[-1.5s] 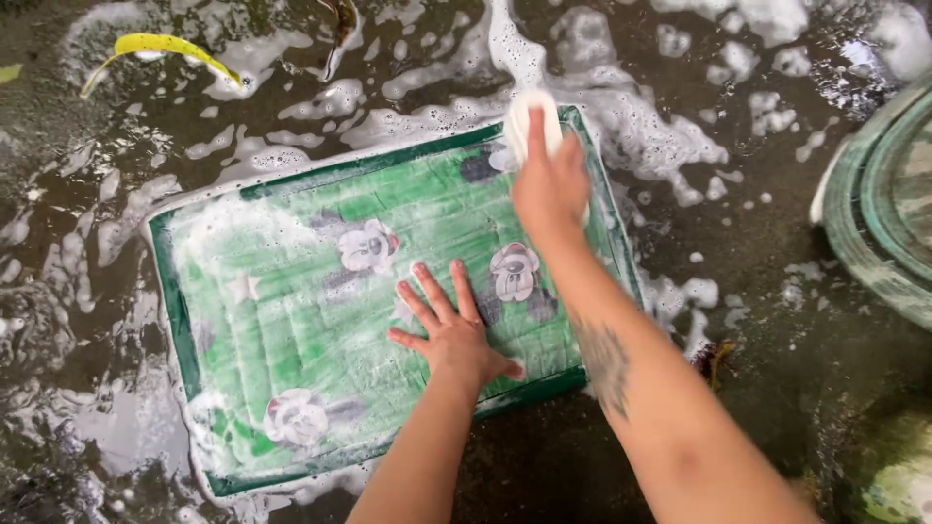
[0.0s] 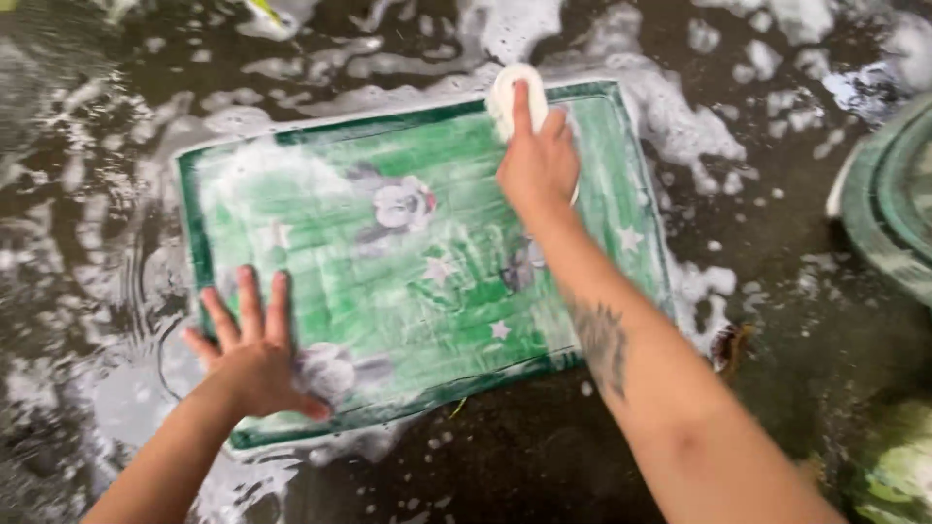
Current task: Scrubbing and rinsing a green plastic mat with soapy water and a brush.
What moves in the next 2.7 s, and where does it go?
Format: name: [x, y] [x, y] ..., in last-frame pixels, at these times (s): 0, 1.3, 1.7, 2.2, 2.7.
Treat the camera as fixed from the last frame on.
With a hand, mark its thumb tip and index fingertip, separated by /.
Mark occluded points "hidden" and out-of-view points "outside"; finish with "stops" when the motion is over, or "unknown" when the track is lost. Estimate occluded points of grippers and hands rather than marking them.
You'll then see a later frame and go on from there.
white scrub brush: [527, 125] [489, 133] [445, 353] [409, 172] [331, 180]
left hand: [327, 417]/[276, 272] [312, 420]/[270, 271] stops
right hand: [514, 147]/[525, 79] [480, 157]/[491, 95] [435, 382]/[439, 326] [403, 208]/[401, 132] [338, 211]/[315, 141]

